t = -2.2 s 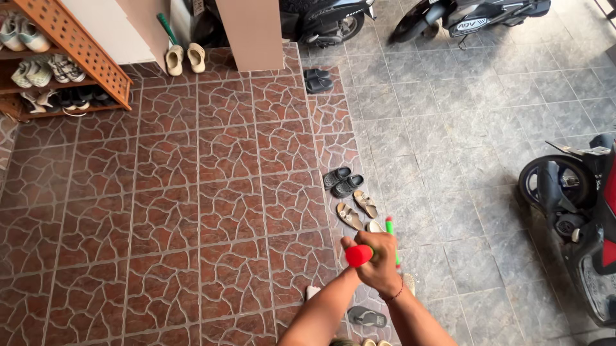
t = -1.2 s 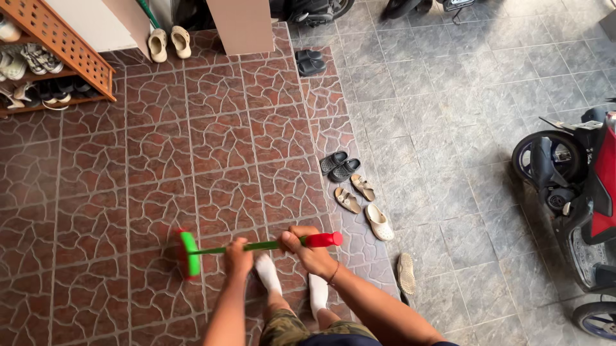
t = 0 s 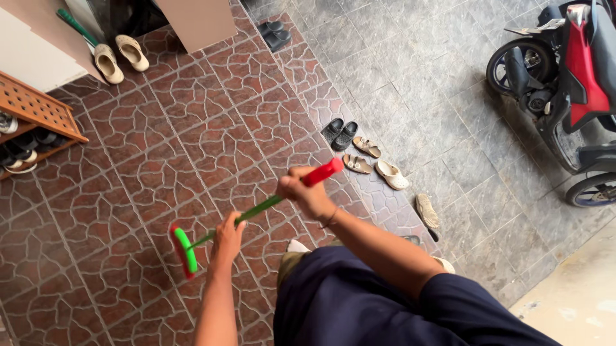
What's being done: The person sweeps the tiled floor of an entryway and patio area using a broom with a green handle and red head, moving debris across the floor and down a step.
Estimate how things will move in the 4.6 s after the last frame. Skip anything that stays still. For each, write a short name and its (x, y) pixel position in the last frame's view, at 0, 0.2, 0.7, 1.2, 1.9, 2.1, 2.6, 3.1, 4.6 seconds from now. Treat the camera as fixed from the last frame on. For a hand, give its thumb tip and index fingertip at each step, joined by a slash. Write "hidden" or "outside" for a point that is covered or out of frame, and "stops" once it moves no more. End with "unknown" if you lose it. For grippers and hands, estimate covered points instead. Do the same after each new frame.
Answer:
green and red broom: (250, 212) (254, 224) (312, 173) (318, 144) (370, 120) (393, 103) (373, 91) (329, 122) (272, 92)
left hand: (245, 222)/(241, 215) (257, 228)/(252, 225) (318, 173)/(314, 163) (303, 159)/(300, 151) (349, 136)/(347, 129) (374, 116)/(370, 110) (344, 116)/(340, 107) (312, 146)/(309, 139) (271, 114)/(270, 115)
right hand: (284, 182)/(297, 193) (268, 205)/(282, 216) (282, 217)/(306, 217) (357, 114)/(373, 127) (412, 98)/(426, 109) (425, 111)/(441, 111) (451, 41)/(449, 66) (369, 86)/(381, 97) (298, 36)/(306, 57)

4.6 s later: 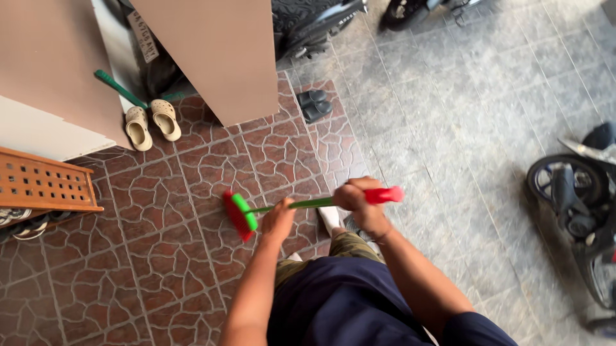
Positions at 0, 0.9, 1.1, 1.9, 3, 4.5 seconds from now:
green and red broom: (300, 205) (345, 151) (319, 163) (289, 308) (67, 171) outside
left hand: (293, 206)/(291, 205) (329, 149)/(326, 149) (307, 169)/(304, 169) (289, 307)/(286, 310) (106, 178)/(98, 185) (50, 269)/(51, 277)
right hand: (346, 188)/(351, 208) (393, 138)/(405, 151) (347, 122)/(365, 132) (255, 258)/(272, 247) outside outside

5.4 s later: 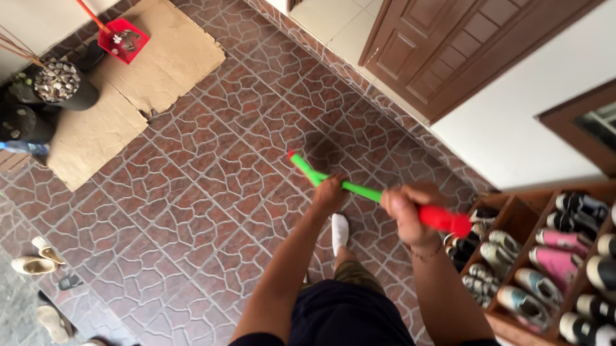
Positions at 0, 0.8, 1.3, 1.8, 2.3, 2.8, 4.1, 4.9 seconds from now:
green and red broom: (354, 188) (300, 164) (301, 93) (334, 34) (273, 72) (285, 4) outside outside
left hand: (350, 189)/(348, 180) (292, 179)/(290, 176) (297, 119)/(296, 112) (335, 59)/(332, 54) (268, 102)/(267, 100) (284, 41)/(282, 37) (282, 25)/(280, 22) (273, 1)/outside
right hand: (400, 198)/(406, 213) (345, 116)/(351, 131) (337, 53)/(335, 53) outside (307, 1)/(314, 19) outside outside outside

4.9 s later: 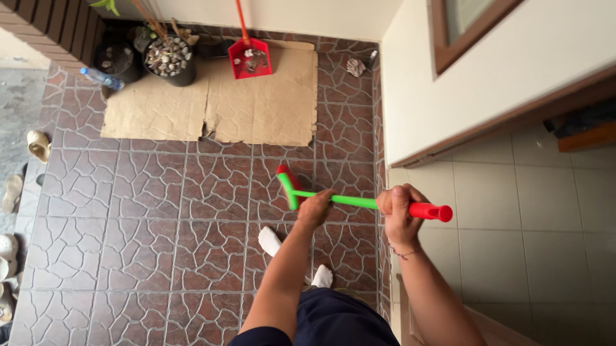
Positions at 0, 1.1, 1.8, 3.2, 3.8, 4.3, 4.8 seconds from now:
green and red broom: (343, 200) (273, 155) (205, 134) (12, 144) (5, 161) outside outside
left hand: (333, 202)/(334, 196) (284, 160)/(284, 152) (214, 149)/(208, 145) (80, 143)/(75, 146) (65, 166)/(58, 163) outside outside/(1, 96)
right hand: (399, 190)/(397, 208) (252, 162)/(267, 171) (240, 72)/(261, 85) outside outside outside outside

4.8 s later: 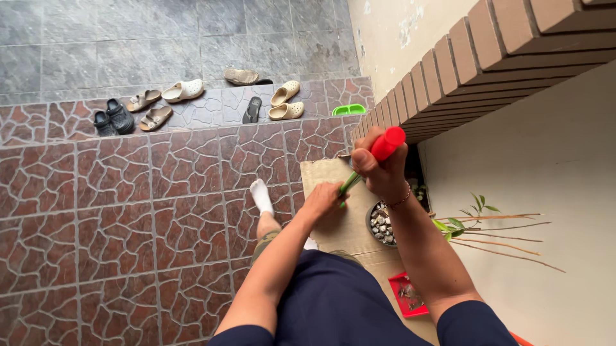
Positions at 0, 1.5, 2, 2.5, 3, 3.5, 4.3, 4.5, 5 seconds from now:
green and red broom: (350, 183) (190, 114) (189, 113) (141, 106) (113, 219) (101, 146) (80, 224) (97, 254) (58, 171)
left hand: (346, 196)/(341, 192) (207, 135)/(202, 140) (211, 125)/(207, 124) (179, 115)/(173, 118) (147, 224)/(135, 229) (139, 151)/(132, 150) (120, 226)/(113, 228) (138, 251)/(130, 256) (101, 163)/(93, 161)
right hand: (357, 153)/(366, 159) (184, 36)/(200, 52) (165, 75)/(180, 85) (85, 66)/(122, 61) (76, 175)/(97, 169) (38, 126)/(68, 113) (31, 167)/(48, 168) (43, 228)/(61, 216) (7, 202)/(24, 185)

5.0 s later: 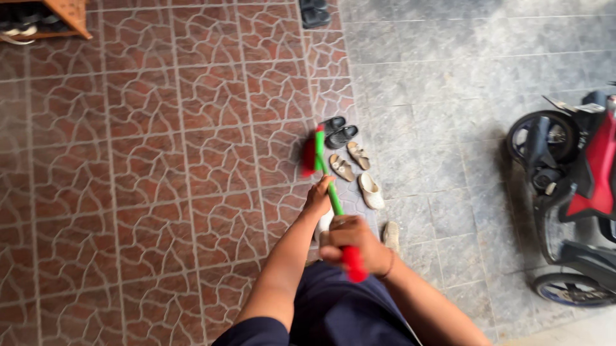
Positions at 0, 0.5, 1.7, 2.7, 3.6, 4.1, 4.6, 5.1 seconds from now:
green and red broom: (333, 196) (356, 183) (347, 143) (288, 121) (256, 102) (269, 109) (342, 95) (352, 152)
left hand: (332, 187)/(334, 179) (340, 181)/(341, 174) (340, 149)/(342, 142) (286, 133)/(285, 121) (249, 116)/(245, 103) (264, 125)/(263, 123) (339, 107)/(340, 102) (343, 166)/(344, 160)
right hand: (322, 253)/(337, 252) (418, 218)/(424, 229) (369, 174)/(388, 180) (319, 92)/(327, 118) (320, 94)/(317, 101) (308, 96)/(315, 110) (358, 105)/(367, 122) (384, 146)/(382, 161)

